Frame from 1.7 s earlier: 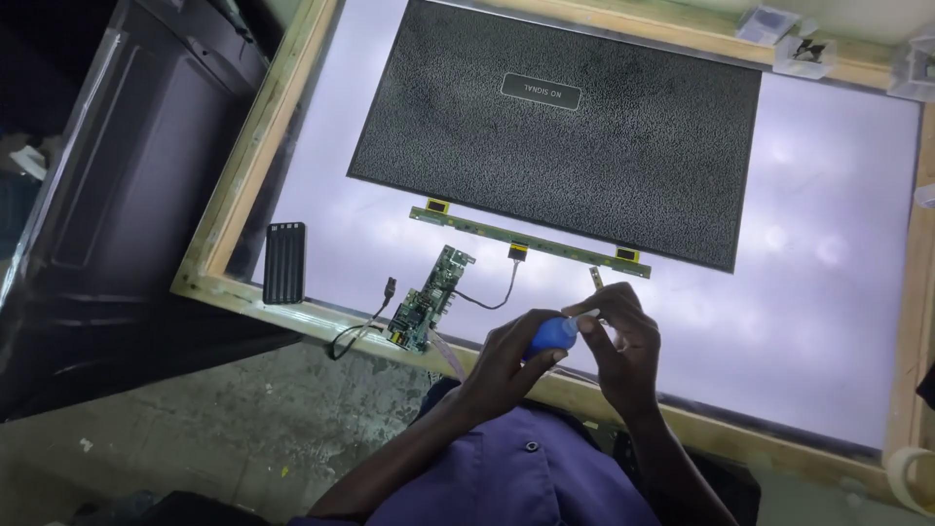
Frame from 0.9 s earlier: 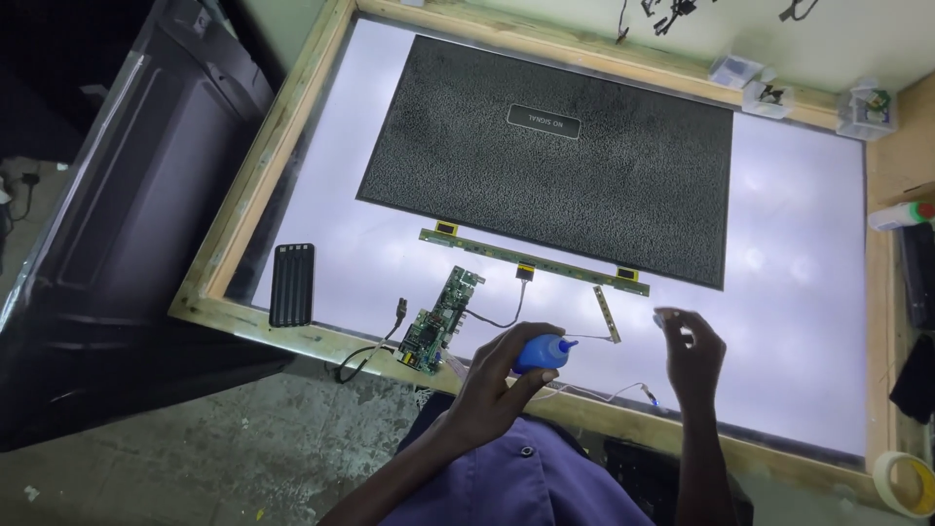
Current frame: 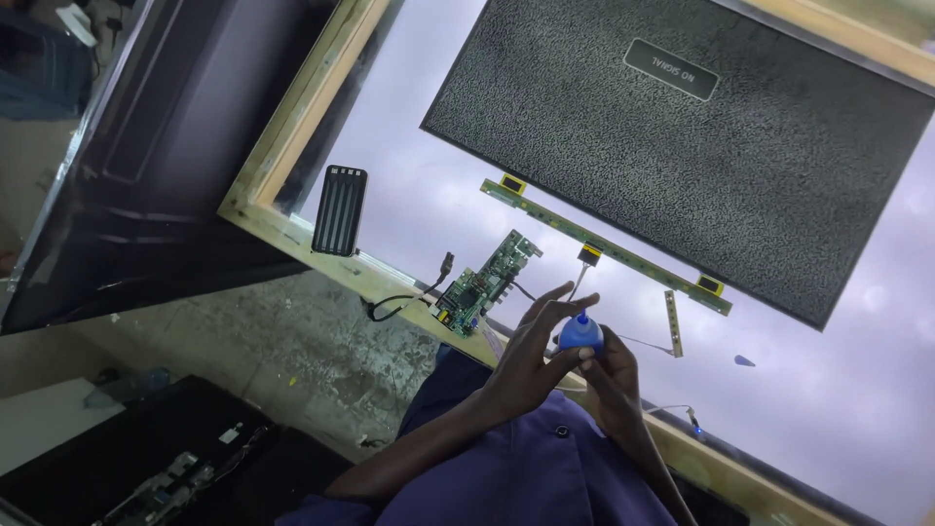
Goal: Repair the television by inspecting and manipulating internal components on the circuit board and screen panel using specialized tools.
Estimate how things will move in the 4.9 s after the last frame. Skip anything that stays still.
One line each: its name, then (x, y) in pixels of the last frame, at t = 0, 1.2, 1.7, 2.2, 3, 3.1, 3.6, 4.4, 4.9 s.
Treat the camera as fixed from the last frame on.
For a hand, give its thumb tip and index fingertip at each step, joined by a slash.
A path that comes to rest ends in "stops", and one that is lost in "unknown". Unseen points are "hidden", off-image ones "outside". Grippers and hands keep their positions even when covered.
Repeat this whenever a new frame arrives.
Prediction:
blue glue bottle: (580, 336) (573, 195) stops
left hand: (588, 348)/(594, 298) (409, 212)/(415, 229) stops
right hand: (583, 357)/(572, 328) (570, 195)/(583, 193) (569, 195)/(579, 192) stops

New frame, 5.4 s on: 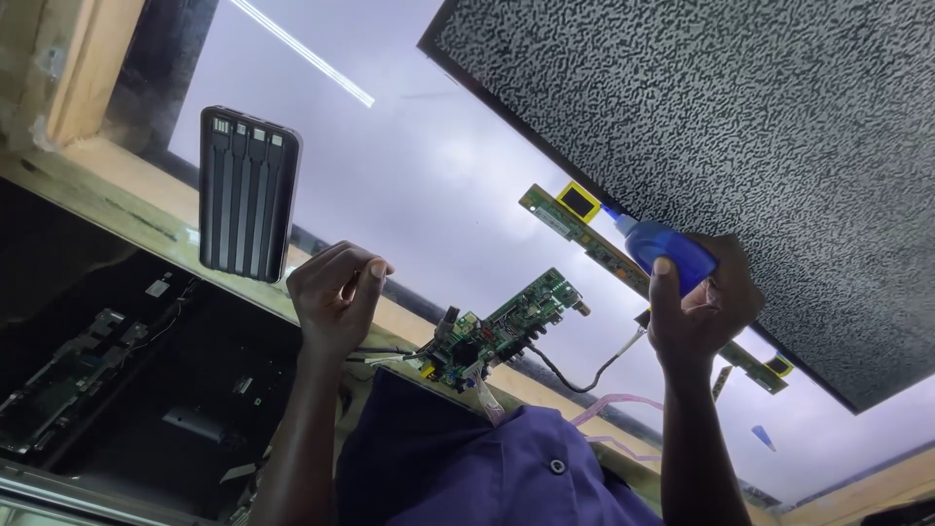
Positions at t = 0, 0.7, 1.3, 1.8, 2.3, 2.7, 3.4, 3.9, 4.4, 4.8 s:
blue glue bottle: (666, 253) (663, 250) (688, 259) (697, 434) (631, 506) outside outside outside outside outside
left hand: (384, 260)/(392, 276) (384, 259)/(392, 276) (384, 256)/(391, 275) (375, 279)/(389, 288) outside/(567, 516) outside outside outside outside outside
right hand: (666, 267)/(683, 247) (657, 259)/(675, 242) (686, 269)/(690, 253) (729, 443)/(689, 415) outside/(623, 466) outside outside (920, 504)/(917, 499) outside outside

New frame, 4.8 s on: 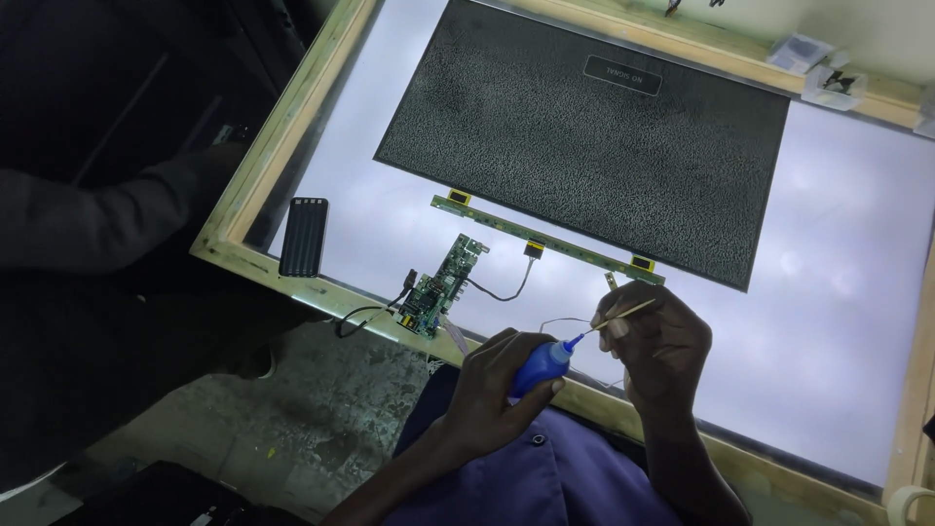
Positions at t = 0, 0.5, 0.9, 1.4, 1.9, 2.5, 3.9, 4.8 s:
blue glue bottle: (542, 365) (529, 350) (534, 338) (542, 347) (538, 351) (534, 348) (539, 356) (558, 376)
wooden toothpick: (619, 316) (603, 302) (609, 291) (612, 294) (660, 292) (629, 305) (610, 310) (637, 341)
left hand: (560, 379)/(556, 352) (548, 362)/(542, 333) (547, 349)/(544, 324) (561, 360)/(553, 337) (551, 364)/(546, 342) (544, 361)/(544, 335) (551, 369)/(547, 344) (565, 394)/(563, 361)
right hand: (611, 319)/(610, 315) (589, 300)/(589, 315) (589, 293)/(589, 305) (596, 301)/(594, 304) (631, 303)/(640, 310) (617, 314)/(607, 308) (593, 321)/(582, 315) (620, 341)/(611, 353)

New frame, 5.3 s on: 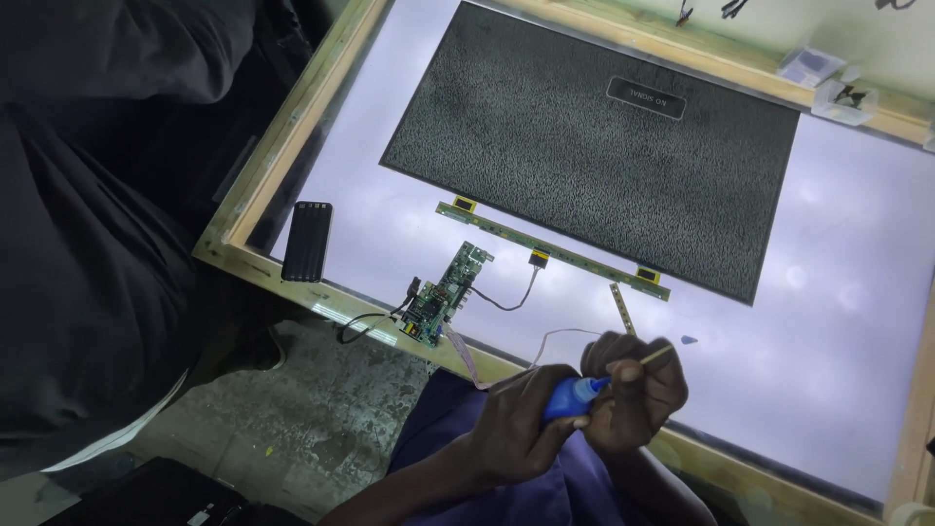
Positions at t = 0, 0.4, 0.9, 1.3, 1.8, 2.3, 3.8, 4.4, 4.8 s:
blue glue bottle: (571, 396) (574, 392) (559, 375) (561, 381) (561, 382) (562, 385) (542, 354) (494, 275) (519, 215)
wooden toothpick: (646, 359) (666, 353) (722, 348) (648, 343) (644, 341) (639, 339) (805, 401) stops
left hand: (582, 416)/(576, 384) (579, 412)/(577, 378) (572, 391)/(563, 363) (571, 396)/(566, 371) (572, 399)/(565, 370) (573, 402)/(567, 373) (557, 369)/(557, 338) (457, 264)/(448, 230) (367, 234)/(371, 248)
right hand: (626, 362)/(623, 380) (647, 355)/(641, 370) (687, 351)/(693, 372) (647, 347)/(612, 340) (643, 343)/(609, 339) (631, 348)/(602, 350) (652, 351)/(646, 327) (497, 284)/(505, 267) (518, 217)/(528, 209)

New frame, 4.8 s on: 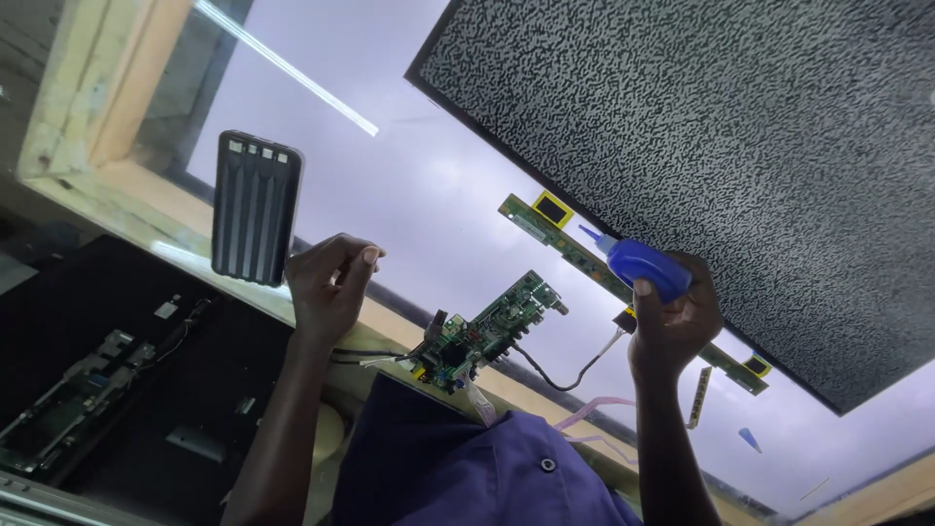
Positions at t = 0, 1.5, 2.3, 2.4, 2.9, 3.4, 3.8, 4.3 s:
blue glue bottle: (646, 269) (645, 254) (642, 258) (642, 259) (643, 258) (655, 261) (669, 388) outside
left hand: (377, 242)/(381, 264) (374, 241)/(381, 255) (372, 240)/(382, 254) (371, 239)/(381, 254) (370, 238)/(380, 254) (372, 238)/(380, 257) (363, 254)/(372, 271) (357, 298)/(364, 314)
right hand: (645, 280)/(665, 263) (640, 262)/(669, 247) (625, 268)/(659, 254) (627, 267)/(658, 254) (626, 270)/(661, 252) (662, 267)/(659, 263) (697, 405)/(656, 389) outside/(638, 511)

